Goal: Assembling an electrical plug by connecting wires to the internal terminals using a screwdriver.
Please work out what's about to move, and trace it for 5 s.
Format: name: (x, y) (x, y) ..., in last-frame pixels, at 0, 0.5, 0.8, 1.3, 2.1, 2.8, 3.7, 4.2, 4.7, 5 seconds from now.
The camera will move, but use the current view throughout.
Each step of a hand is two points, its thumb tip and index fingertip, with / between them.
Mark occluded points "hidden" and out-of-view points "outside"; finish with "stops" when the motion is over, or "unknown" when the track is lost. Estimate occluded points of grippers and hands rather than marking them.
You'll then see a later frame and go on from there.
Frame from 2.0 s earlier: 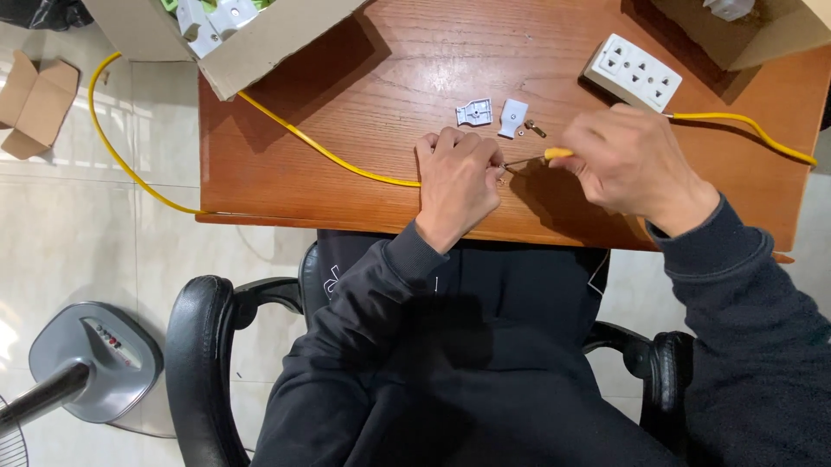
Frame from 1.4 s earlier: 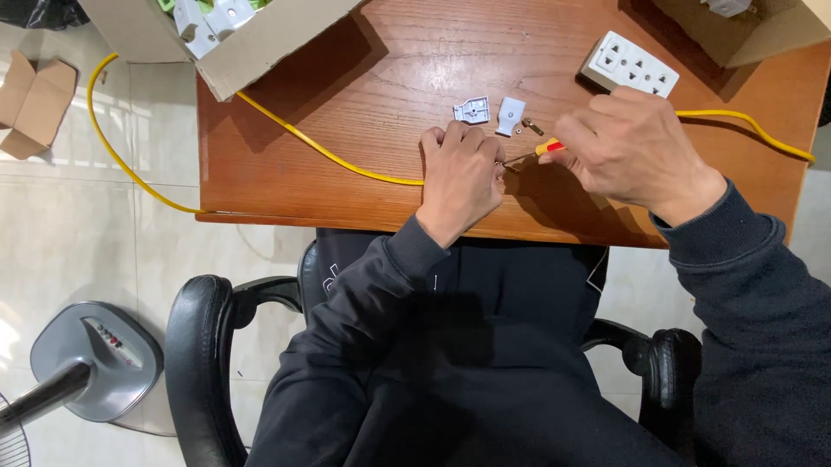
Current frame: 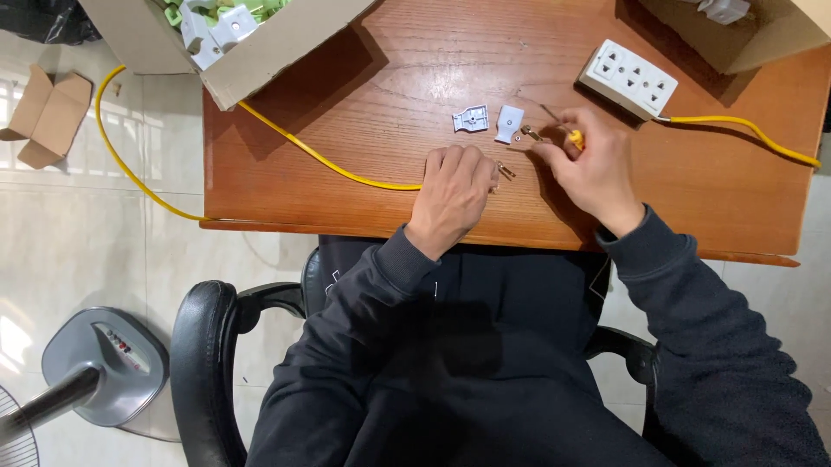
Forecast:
yellow and red screwdriver: (569, 132) (552, 145) (548, 168) (546, 175) (541, 192) (544, 189) (545, 180) (545, 179) (542, 180) (539, 184)
brass plug terminal: (505, 170) (503, 163) (500, 181) (494, 182) stops
brass plug terminal: (531, 132) (526, 152) (511, 173) (504, 164) (503, 164) (505, 168) (506, 167) (505, 167) stops
left hand: (492, 171)/(483, 176) (492, 169)/(490, 169) (496, 171)/(493, 172) (493, 171)/(494, 160) (488, 167)/(489, 170) (489, 169)/(489, 169) (481, 172)/(490, 166) (482, 165)/(485, 158) (475, 176)/(480, 176) (473, 180)/(479, 177)
right hand: (533, 144)/(554, 123) (528, 156)/(538, 152) (523, 171)/(525, 170) (513, 172)/(515, 167) (516, 171)/(518, 171) (515, 169)/(519, 169) (517, 167)/(511, 154) (512, 168)/(509, 153) stops

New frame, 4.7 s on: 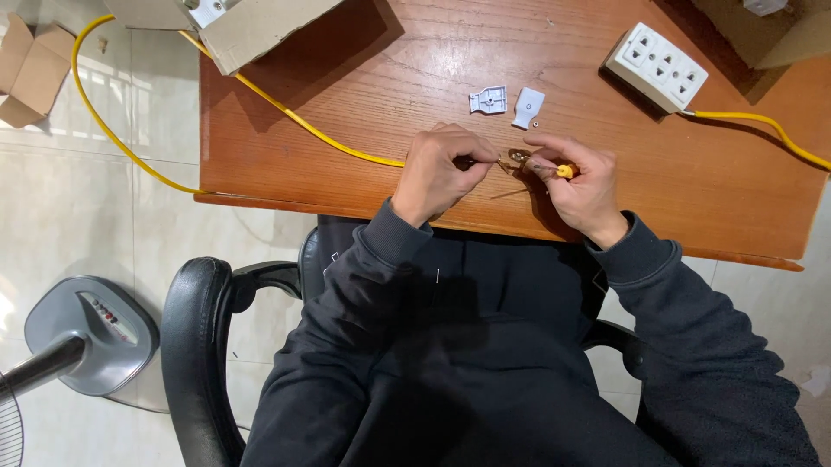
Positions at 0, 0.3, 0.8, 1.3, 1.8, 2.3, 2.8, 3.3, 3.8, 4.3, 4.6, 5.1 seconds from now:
yellow and red screwdriver: (558, 170) (554, 174) (549, 177) (546, 179) (536, 178) (529, 182) (531, 184) (553, 171) (544, 180) (545, 175) (543, 177) (537, 182)
brass plug terminal: (518, 156) (514, 158) (511, 159) (507, 160) (504, 161) (503, 159) (502, 157) (510, 162) stops
left hand: (489, 162)/(494, 162) (486, 166)/(493, 163) (488, 165)/(499, 155) (501, 168)/(506, 148) (502, 167)/(511, 155) (496, 165)/(502, 150) (499, 170)/(501, 152) (485, 156)/(493, 140) (487, 161)/(494, 152) (497, 169)/(500, 164) stops
right hand: (527, 155)/(526, 139) (523, 159)/(523, 145) (521, 159)/(520, 161) (514, 159)/(517, 161) (505, 161)/(507, 156) (500, 166)/(502, 160) (499, 166)/(503, 161) (509, 168)/(519, 155) (503, 173)/(510, 165) (504, 170)/(513, 163) (505, 170)/(510, 164) (500, 170)/(505, 166)

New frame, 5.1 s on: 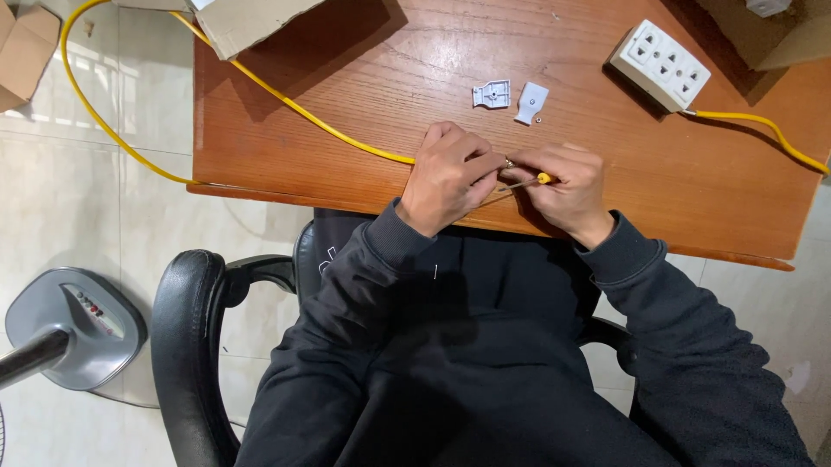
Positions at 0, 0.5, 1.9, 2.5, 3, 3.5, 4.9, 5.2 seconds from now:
yellow and red screwdriver: (539, 179) (534, 186) (546, 179) (536, 192) (543, 188) (566, 173) (543, 186) (543, 185)
right hand: (502, 166)/(507, 163) (501, 172)/(508, 169) (502, 177)/(519, 157) (509, 170)/(512, 176) (511, 167)/(511, 168) (566, 165)/(566, 168) (561, 184)/(531, 194) (562, 182)/(533, 191)

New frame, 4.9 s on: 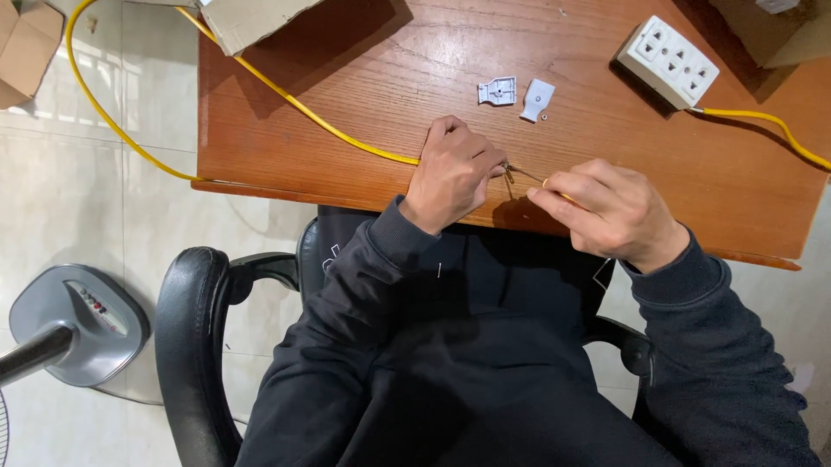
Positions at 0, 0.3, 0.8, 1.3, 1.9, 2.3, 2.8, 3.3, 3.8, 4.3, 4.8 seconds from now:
yellow and red screwdriver: (548, 184) (548, 182) (552, 163) (548, 159) (545, 162) (553, 156) (542, 183) (542, 159) (558, 155) (547, 156) (544, 154)
yellow electrical cable: (318, 119) (318, 119) (318, 119) (319, 120) (320, 120) (319, 119) (311, 123) (311, 129) (307, 133) (304, 133) (312, 124)
brass plug terminal: (509, 182) (511, 180) (506, 174) (509, 171) (507, 172) (508, 171) (498, 188) (512, 160) (509, 162) stops
brass plug terminal: (508, 167) (509, 166) (509, 161) (514, 164) (515, 165) (509, 160) (503, 180) (511, 152) (513, 150) (506, 146) (507, 147)
left hand: (496, 156)/(498, 165) (491, 151)/(498, 163) (485, 149)/(497, 164) (492, 152)/(496, 163) (476, 154)/(500, 157) (486, 147)/(498, 161) (481, 174)/(488, 171) (499, 153)/(494, 145) (499, 159)/(497, 152) (485, 161)/(489, 156) (479, 167)/(507, 176)
right hand: (566, 182)/(535, 192) (567, 180)/(538, 189) (547, 154)/(522, 161) (526, 170)/(557, 155) (530, 164)/(569, 167) (535, 160)/(596, 169) (536, 181)/(559, 183) (538, 161)/(567, 170) (557, 155)/(569, 156) (531, 164)/(518, 146) (520, 161)/(519, 148)

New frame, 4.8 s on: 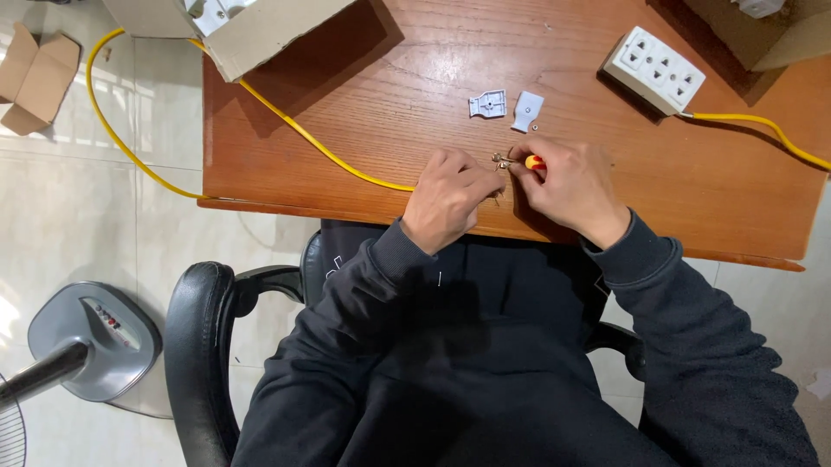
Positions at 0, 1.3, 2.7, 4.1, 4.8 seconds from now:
yellow and red screwdriver: (539, 162) (531, 188) (543, 182) (532, 182) (526, 186)
left hand: (475, 177)/(502, 185) (489, 182)/(490, 171) (478, 160)/(480, 158) (463, 180)/(484, 179) (464, 179)/(483, 178)
right hand: (515, 170)/(514, 157) (497, 175)/(499, 184) (522, 181)/(524, 175) (519, 179)/(514, 171) (509, 178)/(507, 172)

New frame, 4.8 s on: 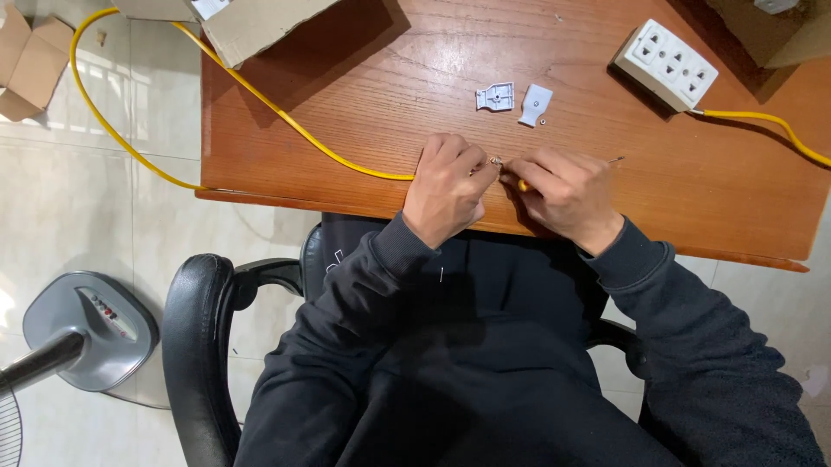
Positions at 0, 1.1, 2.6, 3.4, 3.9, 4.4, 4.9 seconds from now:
yellow and red screwdriver: (532, 183) (531, 173) (534, 173) (537, 174) (553, 167) (547, 175) (541, 173)
left hand: (469, 174)/(488, 173) (488, 168)/(489, 176) (497, 172)/(495, 171) stops
right hand: (515, 174)/(513, 168) (505, 180)/(506, 171) (508, 174)/(509, 177) (521, 175)/(515, 171) (541, 175)/(540, 164) (537, 185)/(538, 174) (530, 182)/(539, 169)

